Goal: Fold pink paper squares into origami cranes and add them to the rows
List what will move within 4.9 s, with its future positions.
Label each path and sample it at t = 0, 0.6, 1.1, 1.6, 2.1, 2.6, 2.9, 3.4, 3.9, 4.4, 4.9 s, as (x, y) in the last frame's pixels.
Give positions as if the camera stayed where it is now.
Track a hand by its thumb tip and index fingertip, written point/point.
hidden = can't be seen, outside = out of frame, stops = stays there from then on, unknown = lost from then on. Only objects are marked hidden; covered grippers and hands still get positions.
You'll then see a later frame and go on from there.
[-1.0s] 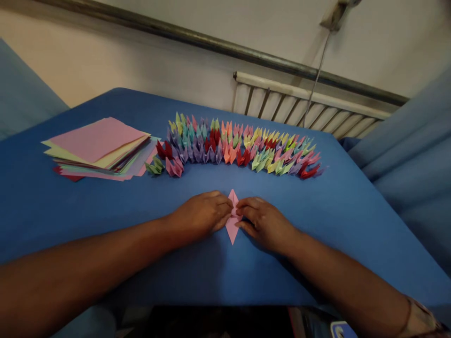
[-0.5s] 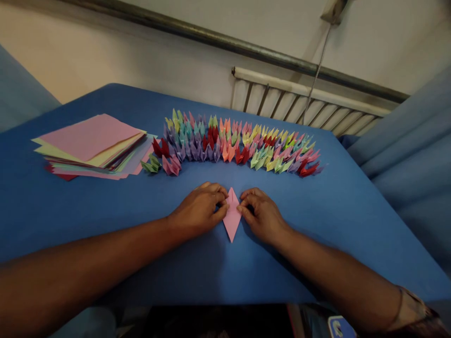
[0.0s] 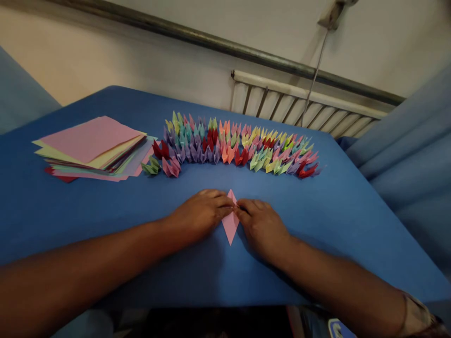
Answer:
pink partly folded origami paper: (230, 218) (229, 217) (228, 218) (229, 220) (227, 217) (224, 214) (226, 192) (240, 186) (239, 170) (237, 177) (239, 180)
left hand: (228, 216)/(236, 215) (221, 229)/(234, 212) (228, 214)/(225, 217) (231, 215)/(239, 193) (230, 213)/(238, 189) (224, 210)/(234, 189) (224, 197)/(224, 193) (238, 189)/(230, 195) (239, 183)/(232, 187) (239, 185)/(233, 190) (236, 183)/(238, 177)
right hand: (242, 219)/(232, 208) (238, 223)/(232, 210) (235, 209)/(238, 207) (234, 210)/(237, 206) (232, 210)/(233, 202) (226, 206)/(229, 207) (224, 194)/(223, 196) (237, 186)/(237, 183) (235, 179)/(240, 185) (241, 179)/(244, 188) (244, 178)/(248, 188)

